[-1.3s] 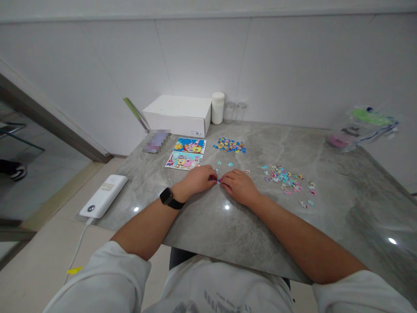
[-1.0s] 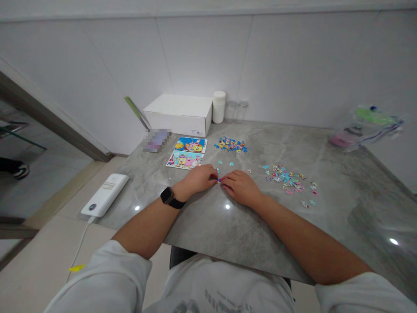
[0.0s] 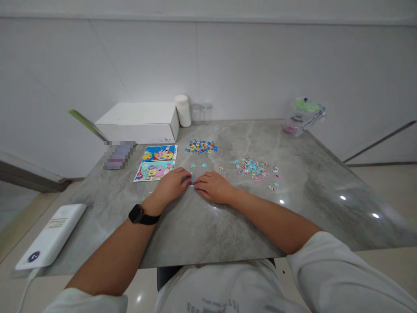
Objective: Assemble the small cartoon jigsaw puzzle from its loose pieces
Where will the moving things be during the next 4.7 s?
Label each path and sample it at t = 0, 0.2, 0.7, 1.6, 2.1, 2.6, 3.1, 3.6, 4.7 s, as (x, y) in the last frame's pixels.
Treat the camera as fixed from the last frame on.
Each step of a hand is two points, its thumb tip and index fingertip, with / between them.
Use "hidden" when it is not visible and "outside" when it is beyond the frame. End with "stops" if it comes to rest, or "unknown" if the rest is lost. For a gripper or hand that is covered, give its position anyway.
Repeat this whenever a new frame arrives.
magenta patterned puzzle piece: hidden hidden hidden (243, 165) (231, 157) (203, 163) (196, 172) (193, 178) (192, 179)
left hand: (190, 180)/(192, 178) (190, 179)/(193, 178) (189, 177)/(194, 175) (187, 171)/(189, 167) (188, 175)/(190, 171) (188, 181)/(188, 180) (189, 183)/(185, 183) (190, 186)/(185, 186) (190, 185)/(189, 181)
right hand: (198, 191)/(195, 190) (198, 191)/(195, 189) (231, 155)/(228, 154) (246, 169)/(244, 168) (231, 158)/(230, 158) (204, 164)/(202, 165) (196, 174)/(195, 174) (194, 178)/(192, 179) (196, 175)/(191, 175)

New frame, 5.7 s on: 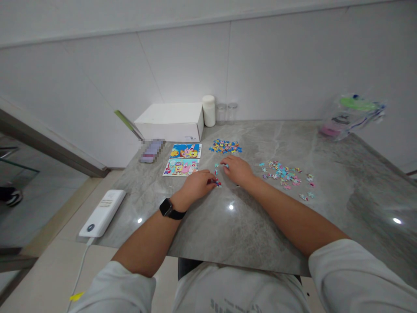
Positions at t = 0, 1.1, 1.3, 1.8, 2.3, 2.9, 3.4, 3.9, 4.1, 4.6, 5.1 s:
left hand: (215, 185)/(216, 183) (215, 173)/(214, 171) (215, 172)/(215, 169) (216, 172)/(217, 169) (216, 172)/(216, 171) (217, 172)/(216, 170) (216, 173)/(216, 173) (215, 173)/(216, 172) (215, 173)/(215, 172) (211, 169)/(213, 167) (212, 170)/(215, 166)
right hand: (224, 167)/(220, 165) (223, 169)/(217, 167) (223, 169)/(216, 168) (223, 169)/(217, 168) (223, 168)/(217, 167) (222, 168)/(217, 167) (223, 169)/(216, 167) (223, 169)/(217, 167) (222, 169)/(218, 169) (227, 162)/(219, 160) (271, 127)/(264, 124)

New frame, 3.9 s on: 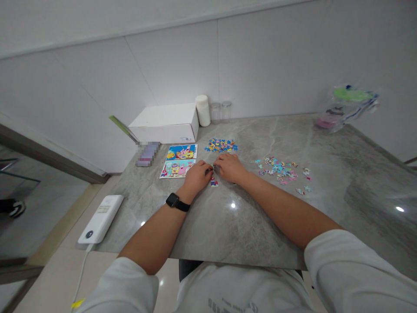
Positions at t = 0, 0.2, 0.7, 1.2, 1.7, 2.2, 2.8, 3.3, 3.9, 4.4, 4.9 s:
right hand: (219, 167)/(213, 167) (218, 168)/(214, 168) (222, 161)/(214, 159) (262, 123)/(255, 121) (257, 126)/(250, 125) (264, 122)/(257, 121) (274, 147)/(269, 147) (277, 164)/(273, 162) (276, 173)/(273, 171) (275, 174)/(272, 172) (278, 170)/(271, 169)

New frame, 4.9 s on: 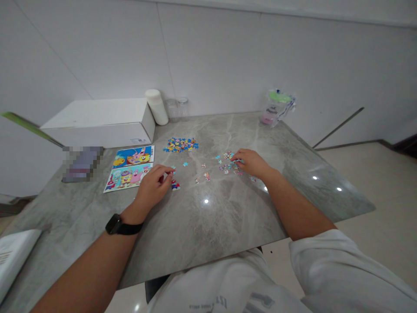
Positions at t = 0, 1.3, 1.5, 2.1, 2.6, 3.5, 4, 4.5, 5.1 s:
pale pink patterned puzzle piece: hidden (236, 168) (236, 170) (232, 166) (189, 169) (180, 176) (189, 175) (196, 174) (195, 179)
left hand: (172, 175)/(175, 172) (172, 175)/(175, 173) (172, 175)/(175, 173) (173, 175)/(176, 174) (177, 177)/(179, 176) (181, 178)/(179, 183) (175, 178)/(177, 179) (184, 191)/(189, 186) (189, 195)/(193, 190)
right hand: (235, 164)/(230, 163) (241, 171)/(236, 172) (239, 173)/(236, 172) (232, 169)/(231, 170) (192, 172)/(191, 169) (182, 177)/(182, 169) (189, 176)/(189, 176) (197, 175)/(196, 175) (199, 182)/(197, 181)

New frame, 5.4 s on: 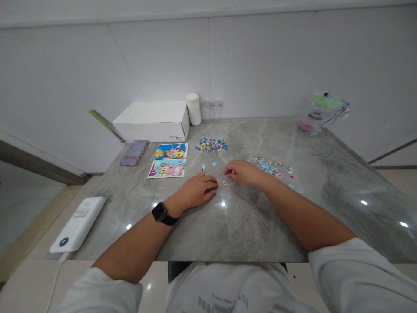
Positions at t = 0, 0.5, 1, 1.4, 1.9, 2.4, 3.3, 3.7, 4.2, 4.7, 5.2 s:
pale pink patterned puzzle piece: (226, 175) (219, 181) (218, 181) (232, 172) (229, 178) (228, 180) (231, 181) stops
right hand: (229, 175)/(225, 176) (219, 182)/(217, 181) (219, 182)/(217, 180) (232, 174)/(231, 173) (232, 179)/(229, 180) (229, 182)/(226, 181) (275, 162)/(273, 160) (273, 164)/(272, 164) (274, 164)/(274, 164) (273, 158)/(273, 161) (272, 159)/(272, 161)

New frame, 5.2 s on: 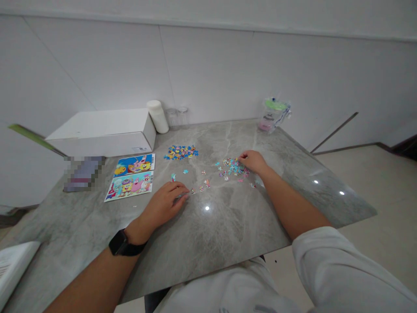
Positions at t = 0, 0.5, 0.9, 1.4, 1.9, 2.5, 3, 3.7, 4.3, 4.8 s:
lilac and blue puzzle piece: hidden hidden hidden (237, 163) (229, 156) (202, 158) (203, 168) stops
left hand: (187, 196)/(190, 194) (186, 195)/(189, 193) (186, 196)/(189, 193) (186, 195)/(189, 193) (183, 189)/(187, 187) (196, 173)/(199, 172) (204, 184)/(205, 177) stops
right hand: (240, 159)/(240, 161) (241, 164)/(239, 163) (239, 162)/(238, 161) (238, 165)/(237, 164) (230, 157)/(232, 154) (203, 157)/(201, 157) (206, 166)/(202, 166) (204, 167)/(201, 167) (204, 170)/(201, 170) (204, 170)/(202, 169)

